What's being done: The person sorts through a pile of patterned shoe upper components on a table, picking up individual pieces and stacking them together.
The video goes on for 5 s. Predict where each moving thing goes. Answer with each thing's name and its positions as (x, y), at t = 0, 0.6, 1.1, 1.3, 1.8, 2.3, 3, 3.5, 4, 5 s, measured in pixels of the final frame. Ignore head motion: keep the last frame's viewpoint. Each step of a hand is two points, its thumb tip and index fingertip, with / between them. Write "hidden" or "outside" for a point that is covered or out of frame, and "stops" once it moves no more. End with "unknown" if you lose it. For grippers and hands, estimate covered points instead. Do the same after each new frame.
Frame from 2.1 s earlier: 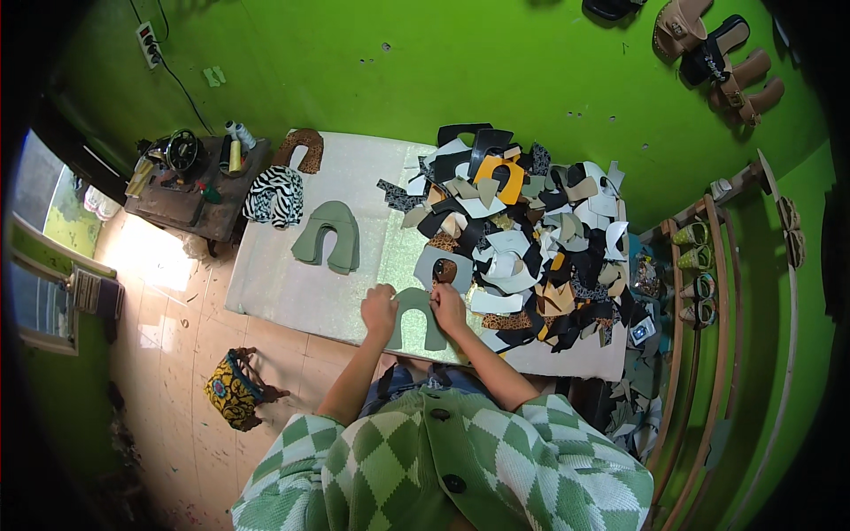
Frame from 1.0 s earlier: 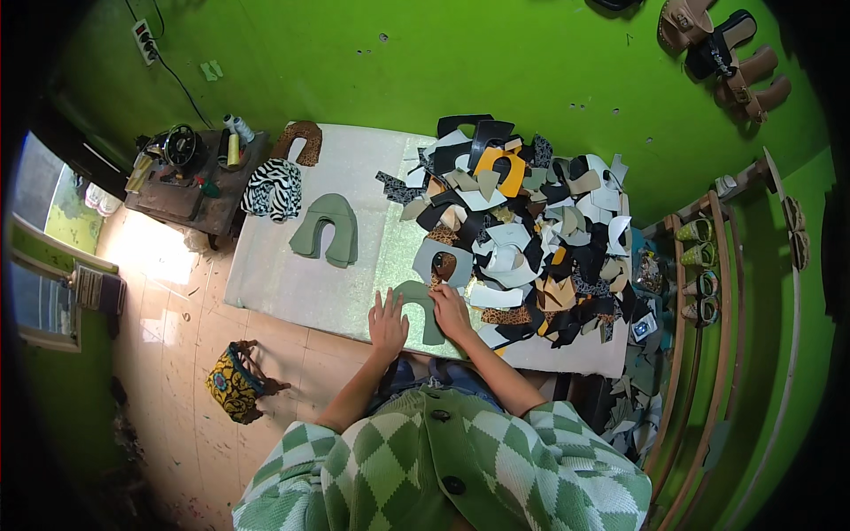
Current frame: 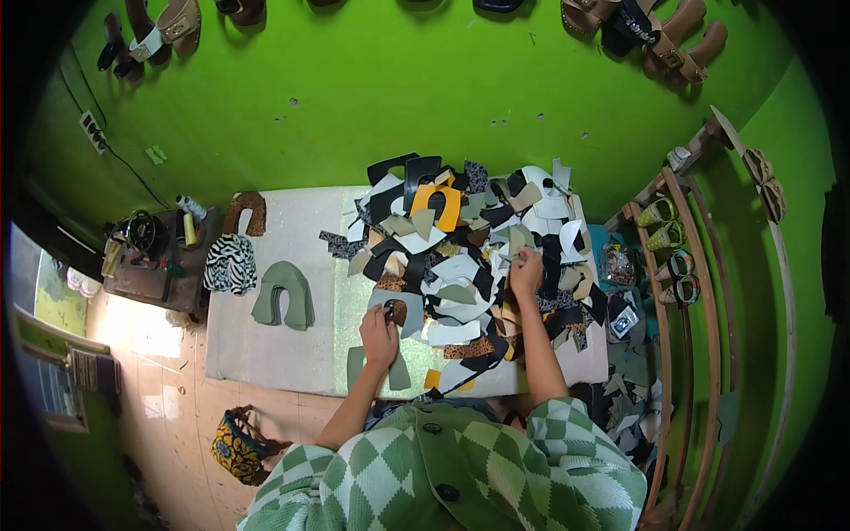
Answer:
green semicircular toe piece: (518, 239) (516, 227) (374, 329) (376, 340) stops
left hand: (391, 324)/(386, 310) (372, 326)/(366, 311) (364, 332)/(368, 331) (364, 347)/(360, 343) (359, 344)/(349, 340) (358, 347)/(348, 342) (376, 372)/(367, 348) (379, 370)/(369, 347) (366, 348)/(360, 345) (363, 352)/(357, 351)
right hand: (515, 258)/(519, 251) (509, 238)/(510, 231) (391, 328)/(393, 322) (392, 337)/(398, 333) (394, 341)/(400, 338) (396, 343)/(398, 337) (388, 362)/(377, 343) (402, 358)/(386, 342) (387, 342)/(395, 335) (394, 347)/(404, 345)

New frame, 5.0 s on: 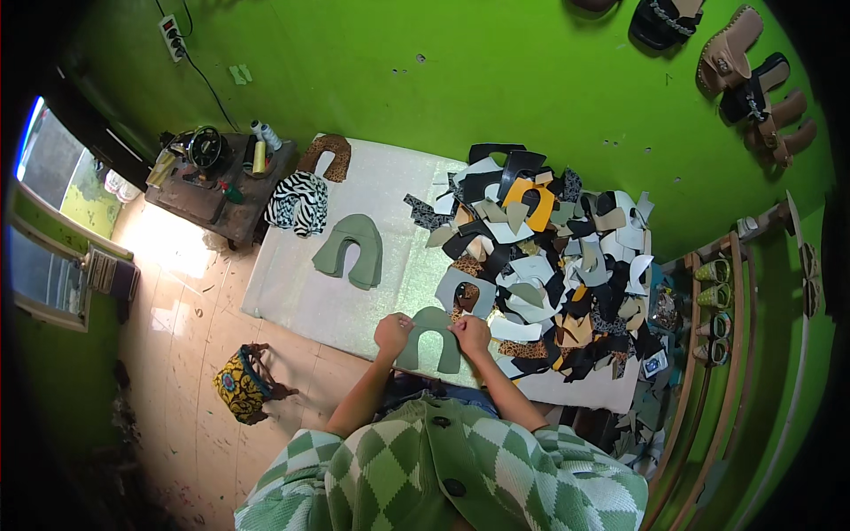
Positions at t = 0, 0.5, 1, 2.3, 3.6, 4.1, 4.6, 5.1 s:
green U-shaped shoe upper: (430, 337) (408, 306) (349, 255) (356, 248) stops
green semicircular toe piece: (432, 317) (413, 289) (359, 238) (363, 228) stops
left hand: (415, 324)/(409, 323) (391, 296)/(388, 295) (342, 244)/(342, 242) (344, 239)/(338, 237) (349, 257)/(353, 231) (373, 263)/(379, 260) (479, 290)/(481, 276) (484, 283)/(488, 275)
right hand: (448, 327)/(457, 327) (438, 300)/(438, 301) (384, 252)/(383, 253) (386, 250)/(390, 249) (363, 254)/(368, 231) (472, 291)/(476, 276) (564, 254)/(579, 236) (586, 207)/(586, 204)

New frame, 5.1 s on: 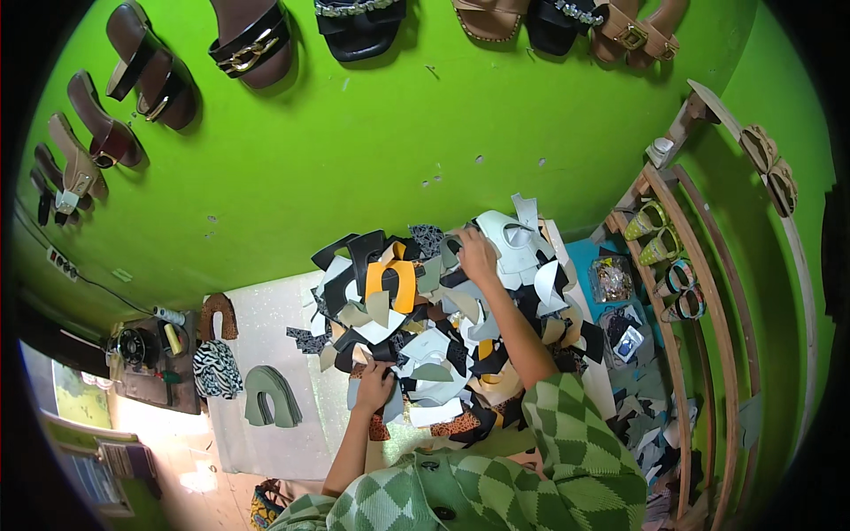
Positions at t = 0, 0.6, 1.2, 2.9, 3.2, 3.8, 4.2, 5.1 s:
green U-shaped shoe upper: (452, 250) (398, 353) (360, 443) (353, 450) stops
green semicircular toe piece: hidden hidden hidden hidden (444, 309) (368, 402) (369, 403) (345, 425)
left hand: (392, 376)/(393, 366) (386, 362)/(376, 346) (338, 428)/(337, 425) (357, 431)/(360, 424) (351, 425)/(353, 417) (348, 423)/(359, 413) (353, 427)/(355, 418) (340, 424)/(343, 412)
right hand: (459, 249)/(458, 245) (407, 339)/(406, 330) (377, 433)/(377, 428) (452, 369)/(453, 355) (442, 321)/(440, 308) (388, 404)/(374, 392) (381, 419)/(372, 407) (353, 426)/(352, 418)

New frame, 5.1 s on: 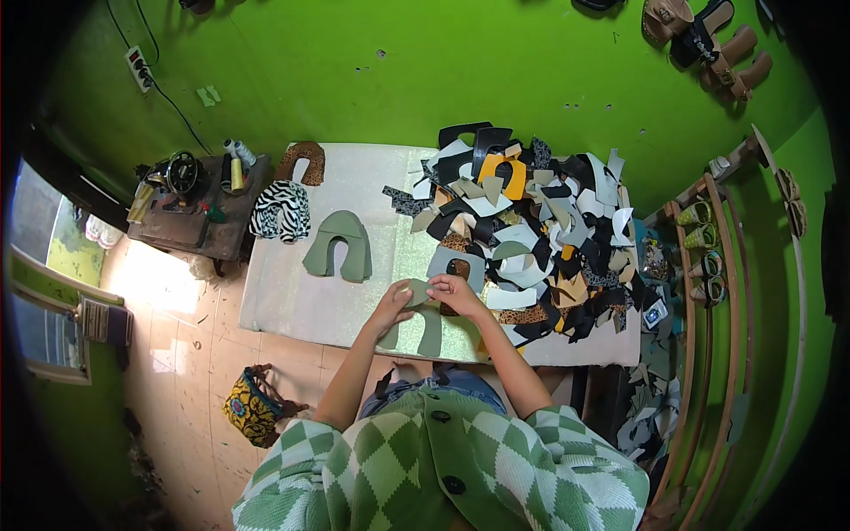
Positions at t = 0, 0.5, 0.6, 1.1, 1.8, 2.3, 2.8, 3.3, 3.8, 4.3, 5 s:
left hand: (410, 290)/(410, 284) (402, 297)/(398, 291) (401, 299)/(397, 291) (401, 301)/(394, 296) (397, 304)/(390, 298) (398, 303)/(390, 299) (399, 304)/(396, 296) (403, 327)/(406, 306) (411, 330)/(411, 306) stops
right hand: (428, 292)/(427, 286) (433, 305)/(436, 305) (433, 305)/(437, 304) (436, 306)/(440, 305) (436, 308)/(440, 306) (439, 308)/(441, 305) (437, 310)/(436, 303) (429, 327)/(426, 306) (426, 326)/(424, 303) (433, 323)/(426, 304) (447, 325)/(440, 308)

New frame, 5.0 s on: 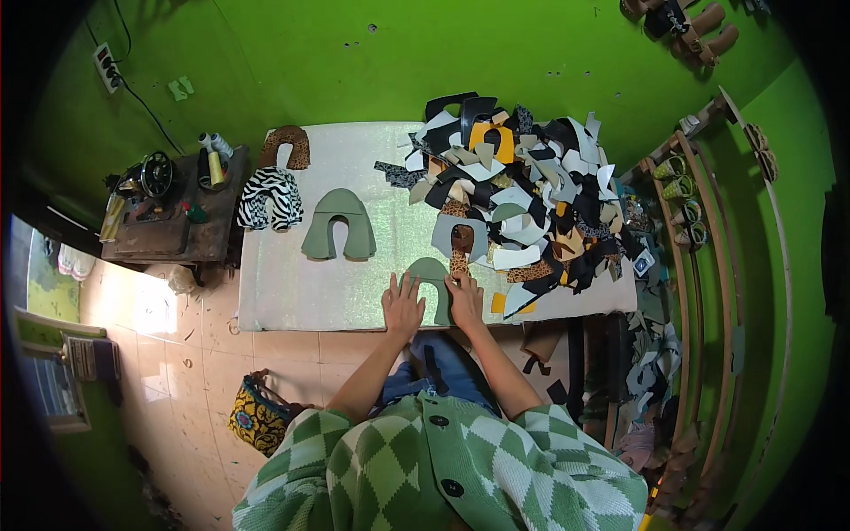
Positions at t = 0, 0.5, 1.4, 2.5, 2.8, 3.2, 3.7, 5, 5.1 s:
green U-shaped shoe upper: (428, 289) (428, 289) (426, 288) (379, 275) (342, 245) (346, 231) stops
green semicircular toe piece: (428, 268) (427, 268) (427, 268) (383, 256) (343, 223) (348, 209) stops
left hand: (423, 299)/(418, 276) (423, 299)/(420, 275) (413, 276)/(407, 269) (360, 266)/(357, 265) (324, 237)/(322, 235) (331, 220)/(325, 218) (328, 219)/(321, 219) (330, 227)/(329, 216) (330, 228)/(329, 215)
right hand: (457, 292)/(448, 276) (437, 288)/(437, 280) (439, 276)/(446, 271) (403, 263)/(405, 262) (362, 230)/(365, 232) (368, 216)/(372, 213) (365, 214)/(371, 212) (370, 225)/(369, 221) (370, 225)/(369, 220)

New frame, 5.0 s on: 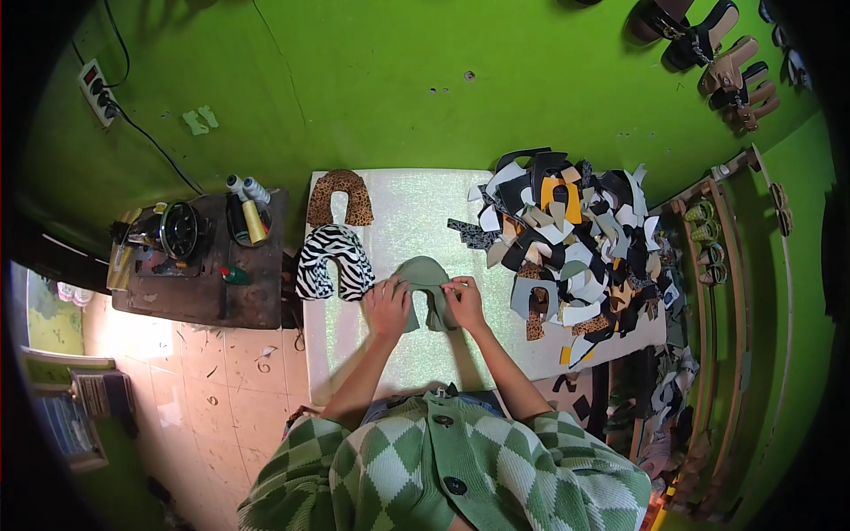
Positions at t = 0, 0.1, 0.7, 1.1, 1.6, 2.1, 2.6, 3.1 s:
left hand: (406, 295)/(405, 283) (407, 295)/(405, 283) (407, 305)/(407, 283) (421, 307)/(411, 278) (422, 307)/(411, 277) (411, 298)/(402, 268) (398, 277)/(382, 289) (397, 280)/(389, 293)
right hand: (446, 288)/(444, 284) (446, 289)/(444, 283) (450, 293)/(444, 279) (425, 303)/(426, 275) (423, 304)/(424, 274) (442, 278)/(441, 256) (421, 277)/(444, 276) (419, 282)/(437, 282)

